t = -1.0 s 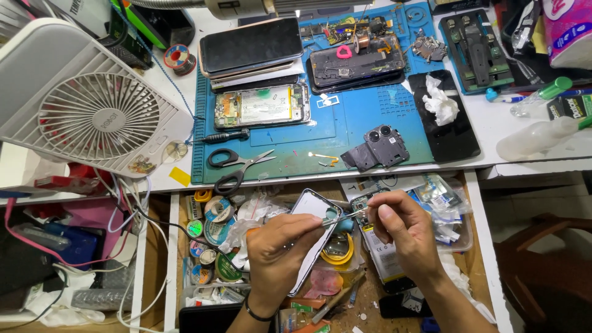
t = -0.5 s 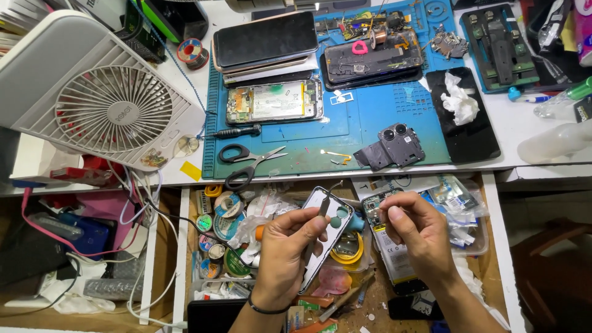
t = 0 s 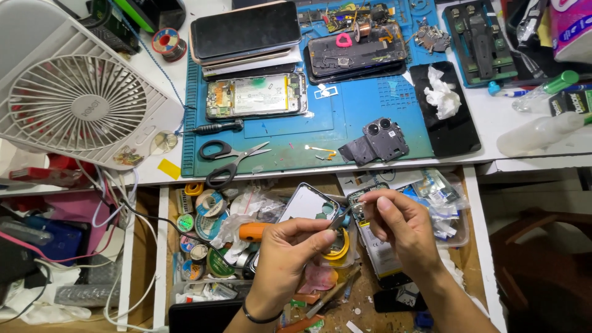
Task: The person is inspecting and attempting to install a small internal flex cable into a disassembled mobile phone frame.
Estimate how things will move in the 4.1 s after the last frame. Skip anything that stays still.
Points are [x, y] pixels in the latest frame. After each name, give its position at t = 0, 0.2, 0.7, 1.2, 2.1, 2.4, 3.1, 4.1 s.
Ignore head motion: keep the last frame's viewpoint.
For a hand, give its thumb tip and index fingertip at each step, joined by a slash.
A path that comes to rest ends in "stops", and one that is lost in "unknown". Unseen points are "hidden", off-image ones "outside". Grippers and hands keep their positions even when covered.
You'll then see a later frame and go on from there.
metal tweezers: [336, 223] [345, 228] [346, 228] [346, 228] [342, 225] [342, 225] [338, 226] [291, 197]
small thin flex cable: hidden [374, 212] [367, 213] [367, 213] [365, 213] [365, 213] [358, 208] hidden
left hand: [334, 235]/[332, 224] [340, 241]/[339, 232] [341, 240]/[341, 233] [341, 241]/[340, 232] [335, 238]/[335, 228] [336, 240]/[335, 228] [333, 238]/[332, 229] [290, 210]/[288, 199]
right hand: [379, 202]/[361, 202] [383, 203]/[358, 215] [380, 212]/[369, 224] [377, 210]/[362, 214] [377, 215]/[362, 214] [376, 213]/[367, 221] [377, 209]/[365, 211] [451, 199]/[438, 230]

